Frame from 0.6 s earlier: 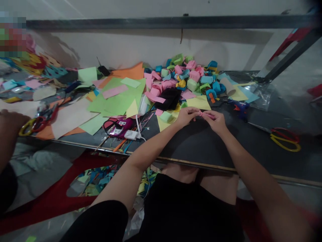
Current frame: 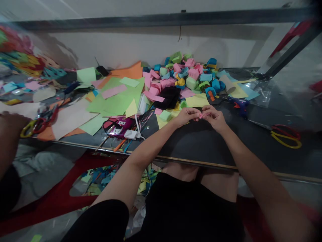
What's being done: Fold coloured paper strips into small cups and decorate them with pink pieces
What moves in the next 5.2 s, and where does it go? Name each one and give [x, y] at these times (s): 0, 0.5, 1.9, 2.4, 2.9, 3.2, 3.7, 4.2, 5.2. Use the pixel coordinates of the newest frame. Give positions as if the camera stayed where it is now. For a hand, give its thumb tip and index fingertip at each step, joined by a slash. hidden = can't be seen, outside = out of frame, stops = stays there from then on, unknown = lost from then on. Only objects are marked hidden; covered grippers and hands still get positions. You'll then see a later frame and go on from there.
small pink paper strip: [203, 116] [200, 116] [203, 113] [203, 112] [197, 103] [200, 108] [201, 112] stops
left hand: [203, 115]/[200, 117] [203, 114]/[201, 116] [200, 109]/[199, 114] [199, 108]/[199, 114] [193, 104]/[193, 108] [196, 107]/[196, 109] [199, 113]/[197, 114] [200, 112]/[197, 113] [200, 111]/[197, 112]

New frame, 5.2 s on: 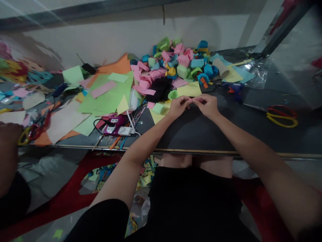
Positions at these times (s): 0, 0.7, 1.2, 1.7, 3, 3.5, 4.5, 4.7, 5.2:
small pink paper strip: [193, 100] [195, 101] [191, 106] [190, 107] [192, 102] [192, 102] [191, 101] [191, 100] [195, 96]
left hand: [193, 100]/[190, 102] [191, 97]/[190, 101] [192, 100]/[191, 103] [192, 102]/[192, 105] [192, 101]/[194, 103] [190, 102]/[192, 102] [189, 101]/[192, 102] [190, 100]/[193, 99] [194, 100]/[196, 94]

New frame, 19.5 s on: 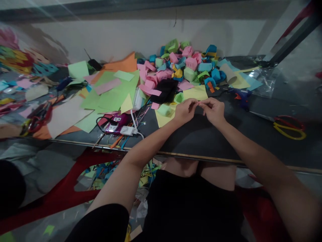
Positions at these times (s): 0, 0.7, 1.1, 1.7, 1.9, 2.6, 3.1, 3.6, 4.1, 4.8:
left hand: [197, 103]/[197, 104] [202, 104]/[197, 112] [202, 103]/[196, 115] [200, 102]/[196, 113] [200, 103]/[196, 113] [200, 104]/[196, 114] [201, 105]/[196, 113] [200, 106]/[196, 112] [199, 106]/[200, 102] [200, 106]/[200, 105]
right hand: [198, 102]/[198, 105] [197, 106]/[202, 116] [197, 106]/[203, 116] [198, 104]/[200, 104] [199, 104]/[201, 101] [199, 103]/[202, 100] [199, 104]/[203, 98] [200, 104]/[202, 99] [199, 104]/[203, 99] [200, 101]/[202, 102]

